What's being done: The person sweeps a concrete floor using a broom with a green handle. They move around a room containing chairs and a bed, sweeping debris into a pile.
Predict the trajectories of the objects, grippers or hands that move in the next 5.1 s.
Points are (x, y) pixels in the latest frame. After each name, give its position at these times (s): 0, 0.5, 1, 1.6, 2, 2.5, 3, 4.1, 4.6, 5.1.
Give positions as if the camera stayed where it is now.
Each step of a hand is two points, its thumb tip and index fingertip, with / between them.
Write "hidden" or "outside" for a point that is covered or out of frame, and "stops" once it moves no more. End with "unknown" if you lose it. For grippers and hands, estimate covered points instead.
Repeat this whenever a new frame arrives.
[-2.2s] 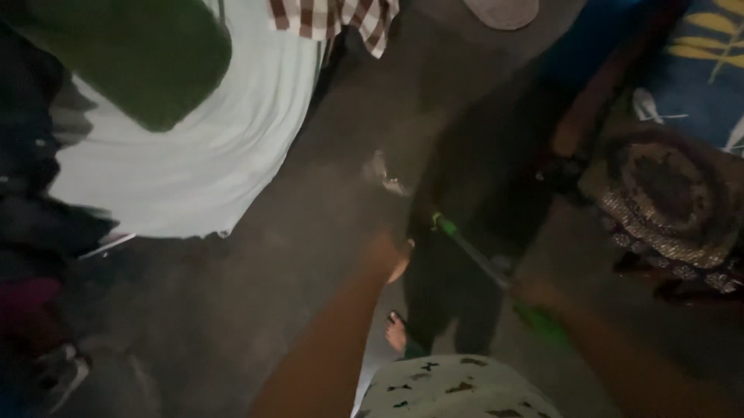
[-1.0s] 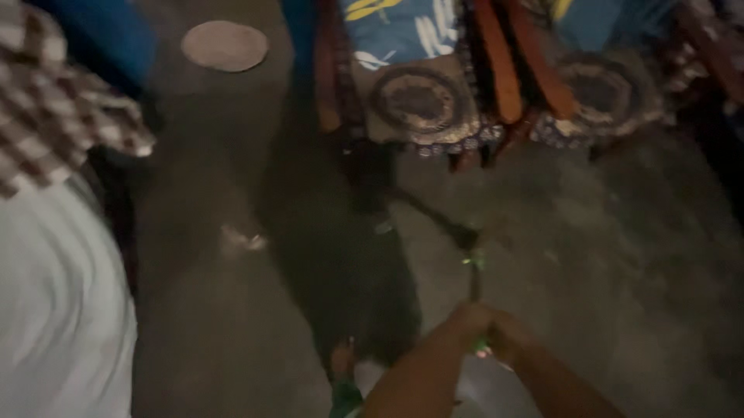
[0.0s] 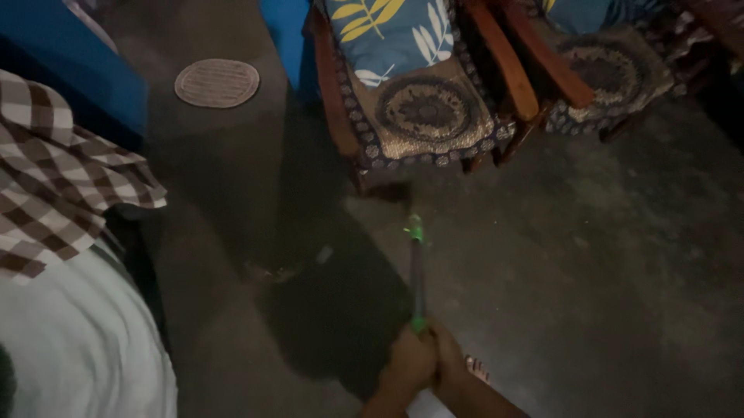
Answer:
broom with green handle: (417, 269) (449, 288) (384, 265) (431, 294) (361, 281) (480, 282) (475, 298) (443, 297) (475, 300) (402, 331)
left hand: (425, 330)/(421, 339) (458, 326)/(456, 334) (418, 288)/(413, 296) (442, 329)/(443, 340) (391, 314)/(387, 323) (395, 298)/(395, 304) (365, 324)/(365, 330) (326, 289)/(313, 286) (287, 327)/(280, 319) (253, 351)/(249, 342)
right hand: (430, 320)/(412, 327) (450, 344)/(449, 332) (411, 284)/(401, 294) (433, 327)/(429, 334) (388, 306)/(376, 324) (493, 322)/(494, 335) (494, 329)/(503, 340) (473, 323)/(476, 325) (501, 336)/(506, 338) (430, 370)/(435, 372)

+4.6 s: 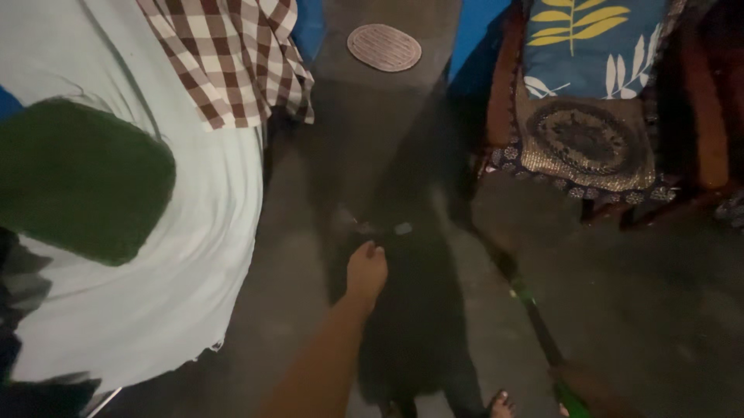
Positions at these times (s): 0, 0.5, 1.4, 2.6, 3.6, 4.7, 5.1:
broom with green handle: (537, 325) (454, 316) (470, 334) (488, 337) (570, 323) (535, 341) (592, 324)
left hand: (378, 246)/(371, 241) (345, 250)/(341, 245) (369, 266)/(364, 261) (431, 294)/(423, 290) (496, 273)/(484, 267) (477, 229)/(469, 225) (495, 242)/(486, 238)
right hand: (549, 369)/(552, 376) (465, 360)/(467, 366) (471, 366)/(472, 373) (512, 382)/(510, 388) (594, 361)/(590, 366) (540, 374)/(533, 383) (603, 365)/(592, 371)

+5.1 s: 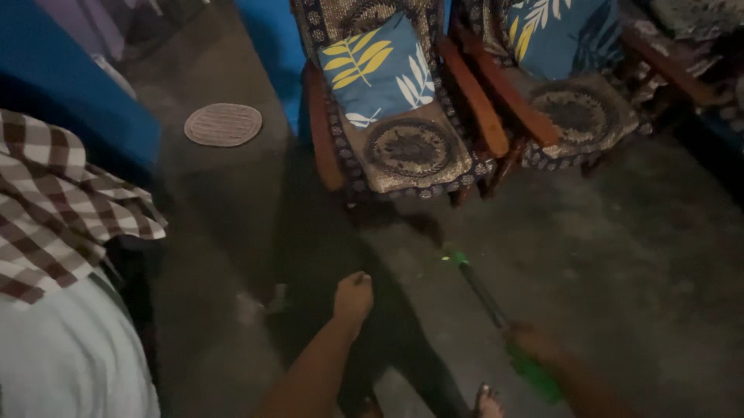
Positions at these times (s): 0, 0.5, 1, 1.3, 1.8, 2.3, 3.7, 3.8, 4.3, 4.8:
broom with green handle: (484, 297) (521, 310) (491, 293) (541, 278) (449, 323) (424, 264) (394, 305) (421, 321) (438, 321) (337, 282)
left hand: (364, 279)/(360, 276) (415, 294)/(408, 292) (415, 298)/(408, 293) (414, 301)/(406, 300) (360, 324)/(356, 323) (314, 335)/(312, 334) (422, 373)/(419, 379) (435, 378)/(431, 385) (465, 402)/(460, 402) (434, 370)/(432, 375)
right hand: (505, 329)/(501, 338) (537, 334)/(542, 347) (530, 312)/(531, 320) (560, 313)/(561, 314) (477, 340)/(479, 339) (445, 286)/(450, 283) (426, 271)/(404, 270) (442, 280)/(419, 284) (443, 276)/(425, 286) (352, 253)/(335, 257)

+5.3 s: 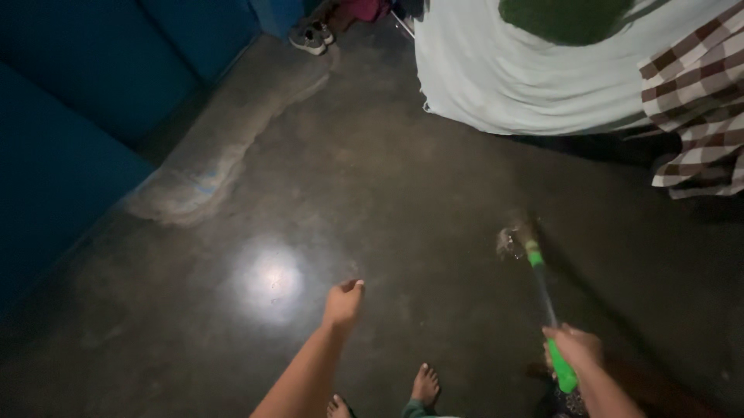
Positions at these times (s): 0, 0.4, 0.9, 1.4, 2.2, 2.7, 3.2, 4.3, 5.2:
broom with green handle: (543, 293) (487, 293) (440, 259) (371, 297) (359, 304) (431, 284) (411, 289) (437, 267) (392, 254)
small clear plastic wrapper: (507, 243) (456, 226) (451, 234) stops
left hand: (361, 281)/(359, 280) (367, 273)/(365, 273) (355, 258)/(352, 258) (317, 248)/(318, 252) (354, 262)/(357, 265) (339, 263)/(342, 267) (355, 257)/(357, 258) (347, 234)/(354, 241) (338, 221)/(347, 227)
right hand: (546, 333)/(556, 329) (500, 336)/(505, 331) (471, 318)/(476, 290) (403, 331)/(405, 317) (401, 332)/(403, 334) (449, 316)/(456, 305) (437, 317)/(444, 306) (444, 287)/(448, 293) (406, 279)/(411, 275)

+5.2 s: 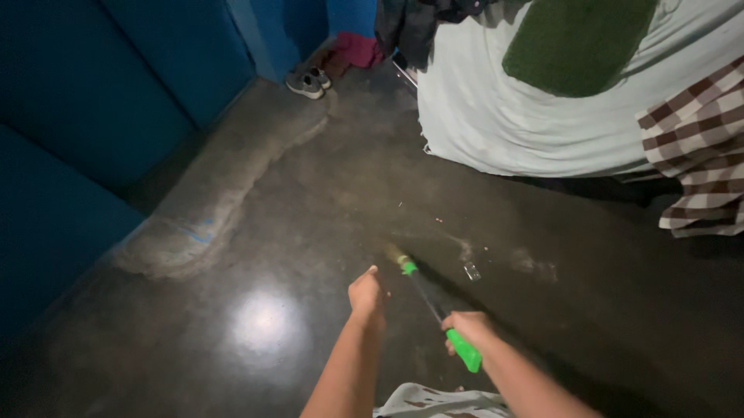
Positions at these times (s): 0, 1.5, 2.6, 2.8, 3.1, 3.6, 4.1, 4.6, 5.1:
broom with green handle: (427, 297) (468, 256) (398, 230) (414, 246) (440, 248) (416, 242) (455, 225) (424, 234) (472, 232)
left hand: (374, 266)/(382, 271) (381, 249)/(386, 252) (367, 201)/(374, 204) (370, 204)/(373, 205) (389, 217)/(391, 221) (401, 208)/(409, 217) (394, 221)/(401, 228) (391, 216)/(401, 222) (396, 214)/(400, 226)
right hand: (444, 324)/(447, 318) (464, 293)/(473, 286) (420, 265)/(431, 261) (436, 277)/(452, 273) (447, 273)/(459, 272) (444, 275)/(454, 274) (451, 259)/(454, 260) (442, 261)/(444, 263) (461, 259)/(464, 261)

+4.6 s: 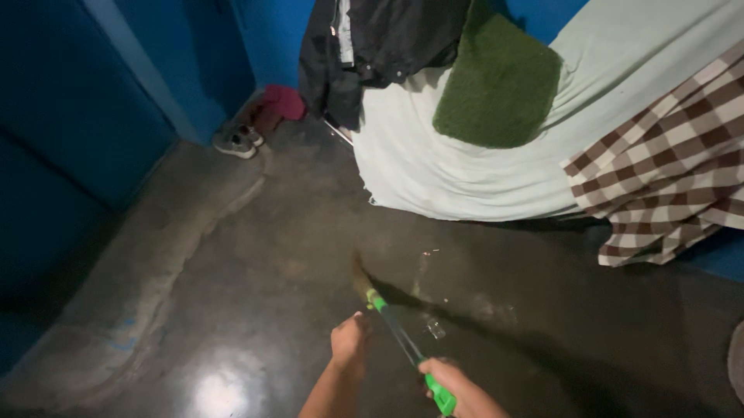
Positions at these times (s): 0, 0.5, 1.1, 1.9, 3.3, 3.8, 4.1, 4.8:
broom with green handle: (399, 332) (453, 324) (437, 328) (434, 309) (466, 278) (424, 237) (411, 245) (458, 268)
left hand: (358, 314)/(370, 319) (364, 310)/(370, 325) (363, 307)/(372, 310) (378, 304)/(385, 310) (416, 216)/(422, 222) (406, 224)/(407, 229) (380, 224)/(377, 226) (434, 235)/(434, 244)
right hand: (423, 369)/(425, 368) (444, 359)/(448, 361) (442, 361)/(445, 363) (442, 354)/(444, 351) (468, 302)/(470, 304) (421, 271)/(420, 273) (404, 271)/(403, 276) (449, 301)/(446, 305)

